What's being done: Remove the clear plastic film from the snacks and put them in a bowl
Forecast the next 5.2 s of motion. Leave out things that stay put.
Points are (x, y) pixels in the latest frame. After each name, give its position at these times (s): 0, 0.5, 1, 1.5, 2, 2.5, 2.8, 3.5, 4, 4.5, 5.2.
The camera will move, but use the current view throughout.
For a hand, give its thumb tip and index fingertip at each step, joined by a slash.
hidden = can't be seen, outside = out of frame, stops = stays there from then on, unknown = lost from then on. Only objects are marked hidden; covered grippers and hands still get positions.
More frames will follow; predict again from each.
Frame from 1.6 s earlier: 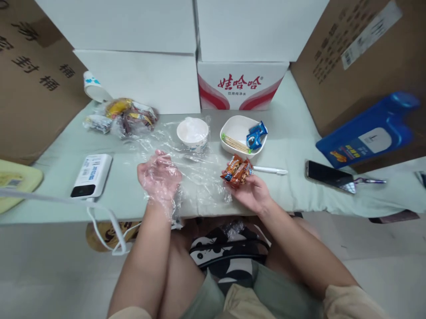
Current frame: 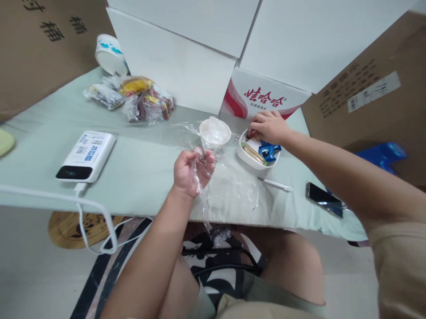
clear plastic film: (200, 173) (197, 168) (199, 168) (210, 176) (234, 188) (250, 189) (247, 189) (259, 203) (244, 198) (241, 201) (240, 187)
left hand: (197, 151)/(197, 154) (196, 150)/(195, 154) (198, 147)/(199, 153) (207, 152)/(209, 155) (220, 165)/(223, 170) (220, 169)/(213, 157) (210, 163)/(206, 153) (232, 194)/(218, 194) (218, 163)/(216, 161) (218, 172)/(215, 157) (214, 146)/(230, 159)
right hand: (255, 132)/(249, 132) (258, 129)/(251, 124) (253, 135)/(247, 132) (259, 143)/(254, 132) (256, 187)/(256, 171) (280, 182)/(286, 170) (284, 184)/(283, 178) (294, 199)/(289, 202) (277, 199)/(282, 179) (283, 202)/(280, 188) (248, 180)/(251, 182)

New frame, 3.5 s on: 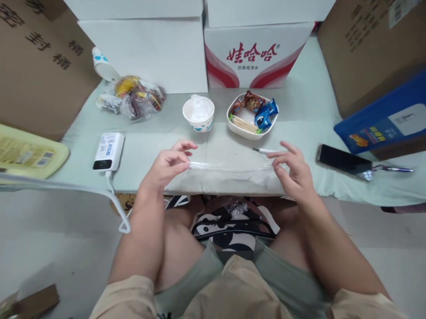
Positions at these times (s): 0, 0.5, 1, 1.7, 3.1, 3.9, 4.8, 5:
clear plastic film: (230, 171) (227, 169) (225, 173) (218, 160) (224, 164) (227, 164) (235, 149) (236, 148)
left hand: (195, 165)/(188, 167) (197, 140)/(195, 139) (199, 149)/(196, 136) (181, 125)/(211, 135) (213, 161)/(209, 145) (211, 151)/(211, 152) (212, 146)/(205, 148) (232, 157)/(226, 142)
right hand: (274, 164)/(270, 168) (261, 167)/(270, 145) (270, 169)/(270, 156) (224, 152)/(231, 154) (234, 160)/(240, 139) (246, 151)/(241, 155) (244, 149)/(252, 144) (238, 153)/(242, 154)

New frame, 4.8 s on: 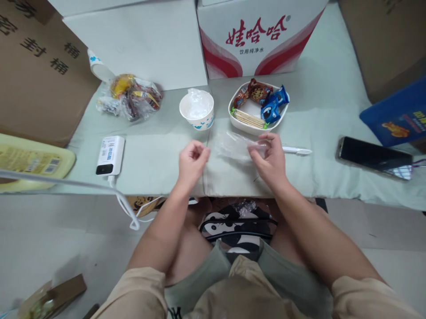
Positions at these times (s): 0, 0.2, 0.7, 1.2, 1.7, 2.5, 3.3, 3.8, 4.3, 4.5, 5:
clear plastic film: (238, 148) (239, 148) (235, 159) (182, 92) (182, 110) hidden hidden hidden hidden hidden hidden
dark brown snack packets: (131, 108) (131, 108) (131, 108) (131, 108) (131, 108) (131, 108) (131, 108) (133, 111) (160, 147) (235, 148) (222, 144)
clear plastic film: (131, 109) (131, 109) (131, 109) (131, 109) (131, 109) (131, 109) (131, 109) (133, 111) (160, 147) (236, 148) (222, 144)
white pen-style craft knife: (293, 151) (293, 151) (293, 151) (293, 151) (293, 151) (293, 151) (293, 151) (293, 151) (293, 151) (288, 150) (277, 149)
left hand: (212, 146)/(205, 148) (235, 158)/(228, 140) (230, 155)/(233, 150) (196, 136)/(201, 144) (184, 134)/(188, 148) (187, 134)/(191, 147) (194, 144)/(189, 152) unknown
right hand: (249, 148)/(258, 142) (242, 154)/(247, 153) (234, 161)/(241, 157) (193, 96)/(189, 93) (183, 96)/(178, 100) (194, 119)/(192, 124) (170, 108)/(171, 115) (137, 130)/(135, 128) (162, 155)/(153, 148) (238, 162)/(239, 161) (276, 156)/(271, 148)

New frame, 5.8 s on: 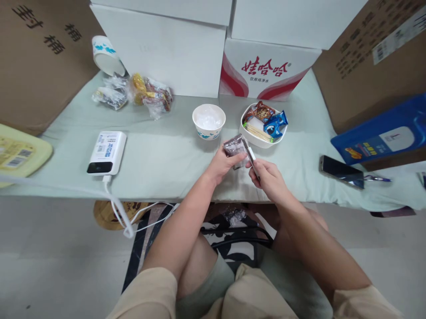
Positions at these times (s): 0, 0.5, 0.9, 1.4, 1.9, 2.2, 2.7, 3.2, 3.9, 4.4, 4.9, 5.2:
dark brown snack packets: (236, 151) (230, 146) (244, 157) (243, 164) (244, 162) (246, 164) (247, 164) (256, 167) (265, 177) (265, 113) (259, 118) (259, 125)
clear plastic film: (237, 151) (232, 145) (249, 158) (242, 161) (239, 155) (240, 153) (250, 163) (248, 162) (219, 148) (206, 139) (209, 143) (212, 143)
white pen-style craft knife: (252, 159) (252, 166) (278, 164) (291, 166) stops
left hand: (249, 155)/(239, 145) (239, 150)/(231, 140) (249, 159)/(240, 146) (235, 144)/(231, 149) (235, 145)/(226, 141) (235, 148)/(232, 151) (246, 166)/(241, 164) (238, 149)/(237, 151) (188, 129)/(195, 132) stops
right hand: (252, 157)/(247, 168) (252, 169)/(251, 179) (280, 169)/(279, 164) (252, 173)/(249, 170) (251, 168)/(248, 159) (264, 173)/(258, 170) (240, 199)/(235, 200) (248, 166)/(249, 158) (273, 172)/(262, 168) (265, 123)/(261, 108) (259, 123)/(257, 120) (265, 127)/(260, 128)

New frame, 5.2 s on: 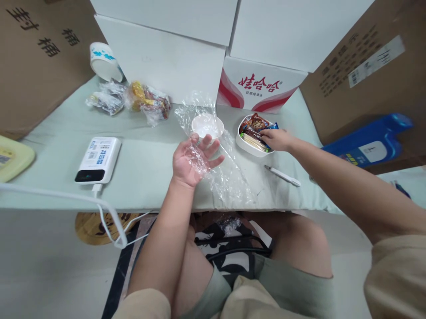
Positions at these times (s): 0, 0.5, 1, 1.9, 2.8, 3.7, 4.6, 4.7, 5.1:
clear plastic film: (213, 152) (209, 155) (243, 167) (261, 180) (263, 182) (259, 181) (260, 186) (256, 193) (252, 194)
left hand: (192, 137)/(199, 141) (194, 139)/(199, 143) (218, 143)/(219, 151) (236, 177)/(229, 161) (242, 191)/(231, 156) (236, 164)/(228, 158) (239, 168)/(226, 167) (239, 163)/(226, 163) (233, 174)/(225, 169)
right hand: (260, 138)/(256, 138) (261, 134)/(256, 130) (263, 167)/(265, 152) (287, 175)/(282, 165) (298, 172)/(299, 169) (290, 174)/(287, 164) (298, 177)/(291, 180) (291, 176)/(284, 172) (285, 182)/(283, 174)

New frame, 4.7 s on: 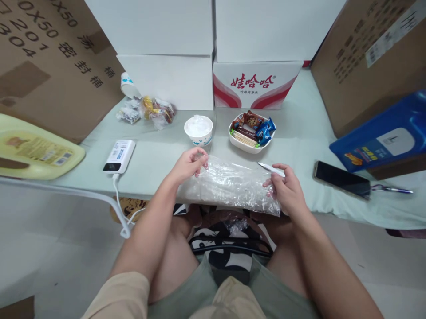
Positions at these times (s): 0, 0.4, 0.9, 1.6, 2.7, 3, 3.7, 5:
clear plastic film: (233, 186) (234, 188) (230, 187) (230, 202) (234, 183) (240, 178) (230, 172) (234, 173)
left hand: (213, 157)/(206, 158) (214, 168)/(211, 164) (217, 172)/(216, 151) (193, 135)/(209, 145) (228, 166)/(229, 160) (233, 168)/(236, 159) (216, 146)/(217, 155) (215, 158)/(220, 161)
right hand: (270, 170)/(270, 168) (269, 177)/(271, 170) (246, 185)/(246, 168) (228, 189)/(227, 189) (253, 171)/(251, 163) (256, 166)/(257, 157) (250, 176)/(245, 169) (257, 166)/(252, 165)

